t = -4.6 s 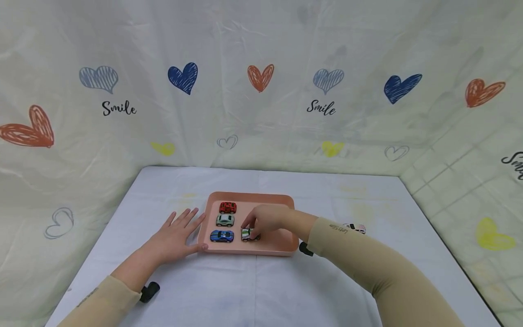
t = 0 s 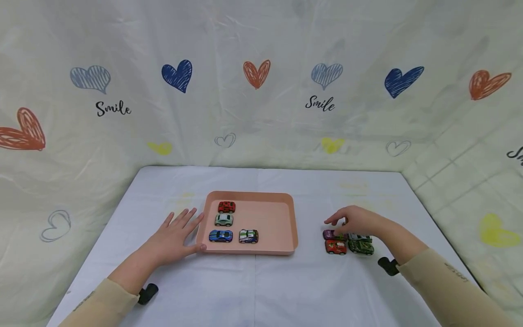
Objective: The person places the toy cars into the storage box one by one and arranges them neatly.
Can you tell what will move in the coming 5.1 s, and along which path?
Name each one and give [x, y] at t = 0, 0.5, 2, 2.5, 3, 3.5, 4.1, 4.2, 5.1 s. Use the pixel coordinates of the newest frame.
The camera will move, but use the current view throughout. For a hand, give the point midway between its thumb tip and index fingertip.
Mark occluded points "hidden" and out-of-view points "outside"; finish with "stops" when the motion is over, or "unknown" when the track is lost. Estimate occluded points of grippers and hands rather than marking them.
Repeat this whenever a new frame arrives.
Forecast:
purple toy car: [334, 234] [334, 234] [330, 224] [319, 215] [300, 205] [275, 203] [251, 208] [250, 210] [249, 219]
right hand: [337, 231] [341, 236] [337, 224] [326, 215] [307, 206] [281, 203] [256, 208] [254, 210] [254, 220]

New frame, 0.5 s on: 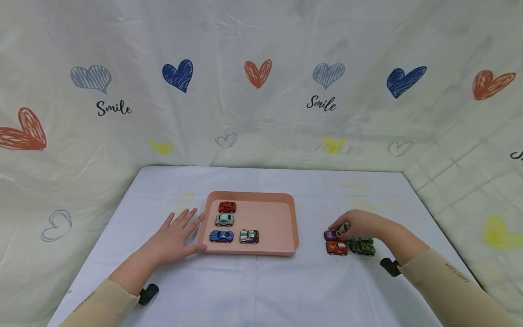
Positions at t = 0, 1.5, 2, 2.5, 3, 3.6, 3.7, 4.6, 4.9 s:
purple toy car: [335, 235] [331, 224] [321, 215] [301, 206] [275, 204] [251, 208] [251, 210] [250, 220] [250, 220]
right hand: [342, 237] [338, 225] [327, 215] [308, 206] [282, 204] [257, 209] [255, 211] [255, 220] [255, 220]

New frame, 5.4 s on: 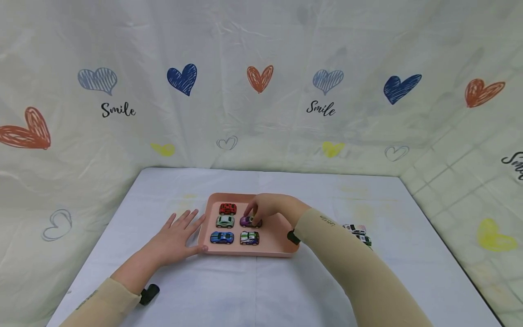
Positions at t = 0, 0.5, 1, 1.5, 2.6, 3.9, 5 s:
orange-red toy car: [335, 250] [335, 250] [335, 250] [335, 250] [335, 250] [336, 248] [316, 219]
right hand: [254, 222] [255, 217] [266, 208] [289, 208] [333, 237] [340, 252] [319, 222]

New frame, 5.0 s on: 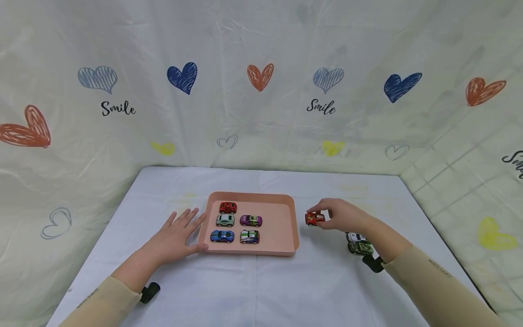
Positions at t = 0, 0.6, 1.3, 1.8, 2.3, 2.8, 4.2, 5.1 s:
orange-red toy car: [315, 218] [272, 201] [249, 200] [251, 206] stops
right hand: [319, 221] [277, 202] [253, 202] [255, 208] [256, 210] [254, 209] [269, 196] [311, 206]

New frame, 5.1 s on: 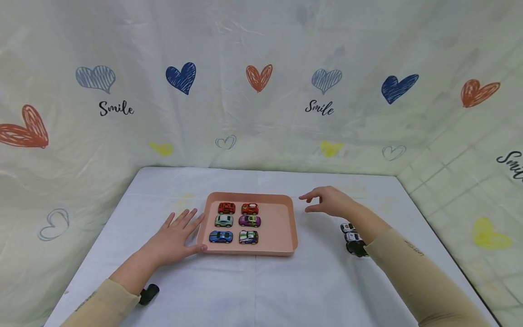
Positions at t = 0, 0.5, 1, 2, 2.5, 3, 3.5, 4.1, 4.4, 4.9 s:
white and pink toy car: [351, 228] [351, 228] [351, 228] [352, 225] [351, 222] [343, 216] [327, 213] [299, 214] [286, 216] [276, 229]
right hand: [310, 206] [336, 217] [356, 225] [357, 226] [356, 224] [348, 218] [333, 215] [305, 215] [291, 218] [280, 230]

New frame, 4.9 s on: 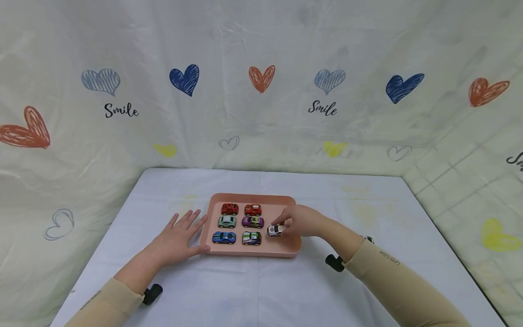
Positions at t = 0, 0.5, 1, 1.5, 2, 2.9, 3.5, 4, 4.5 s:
right hand: [283, 232] [283, 238] [282, 240] [283, 238] [291, 226] [332, 228] [361, 235] [368, 239] [366, 239]

